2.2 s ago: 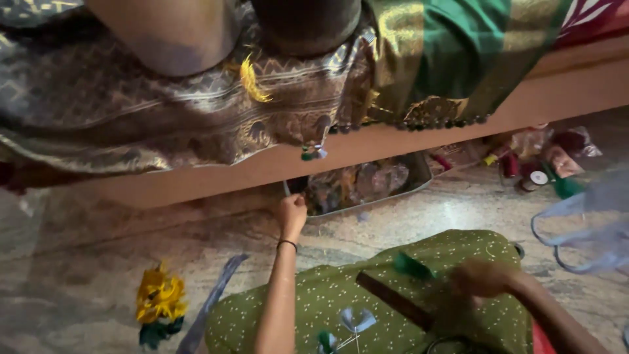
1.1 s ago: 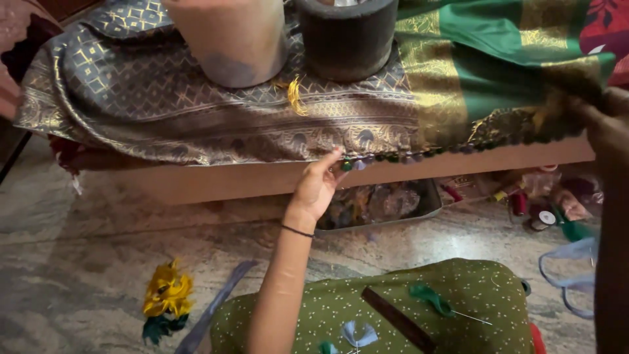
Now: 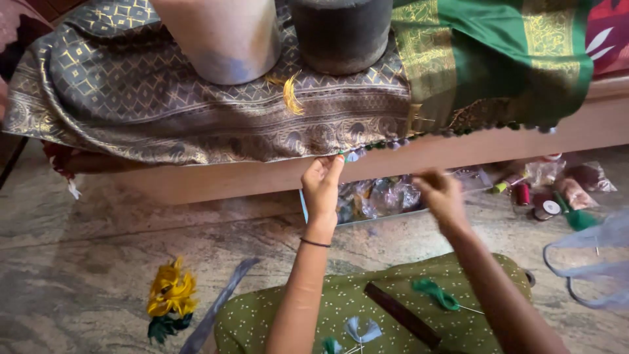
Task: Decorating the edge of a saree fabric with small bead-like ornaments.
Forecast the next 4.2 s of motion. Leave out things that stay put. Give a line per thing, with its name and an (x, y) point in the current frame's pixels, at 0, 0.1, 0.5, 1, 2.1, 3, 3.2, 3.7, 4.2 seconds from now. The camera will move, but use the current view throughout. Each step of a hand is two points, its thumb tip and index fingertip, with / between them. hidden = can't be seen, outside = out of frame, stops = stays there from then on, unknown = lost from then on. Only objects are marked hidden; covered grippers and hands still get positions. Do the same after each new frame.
left hand: (339, 157)/(341, 159) (341, 158)/(343, 159) (342, 160)/(341, 162) (332, 155)/(343, 153) (326, 154)/(333, 152) (359, 158)/(356, 151) (361, 156)/(364, 156) (365, 159)/(365, 156) (369, 159)/(369, 165)
right hand: (416, 180)/(414, 174) (388, 178)/(387, 171) (356, 161)/(364, 152) (415, 145)/(407, 145) (437, 137)/(432, 135) (430, 139)/(426, 140) (430, 137)/(425, 138) (429, 139)/(425, 140) (432, 142)/(427, 143)

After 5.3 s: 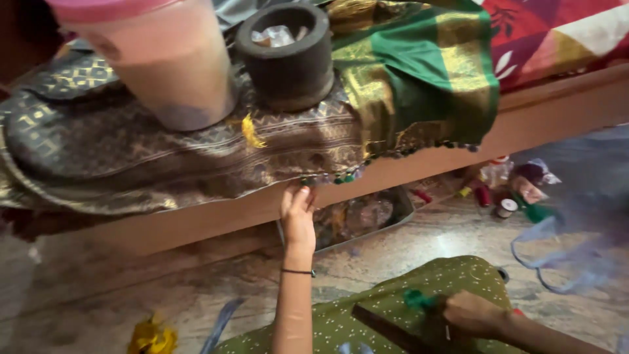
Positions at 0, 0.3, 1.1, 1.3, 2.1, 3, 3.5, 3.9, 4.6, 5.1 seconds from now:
green thread skein with needle: (421, 300) (401, 287) (302, 222) (302, 223) (299, 226) (303, 221) (301, 225) (302, 225) (292, 198) (278, 196)
left hand: (308, 191)/(307, 185) (289, 187)/(291, 186) (286, 191)/(290, 198) (285, 191)/(288, 201) (279, 191)/(285, 198) (283, 191)/(287, 195) (282, 191)/(285, 200) (283, 190)/(285, 202) (283, 190)/(286, 195) (292, 191)/(282, 176)
right hand: (452, 320)/(462, 322) (368, 269)/(363, 261) (301, 204)/(300, 203) (301, 204)/(299, 201) (295, 202)/(293, 199) (302, 205)/(300, 201) (300, 206)/(298, 204) (300, 204)/(299, 202) (307, 193)/(312, 189) (298, 187)/(294, 179)

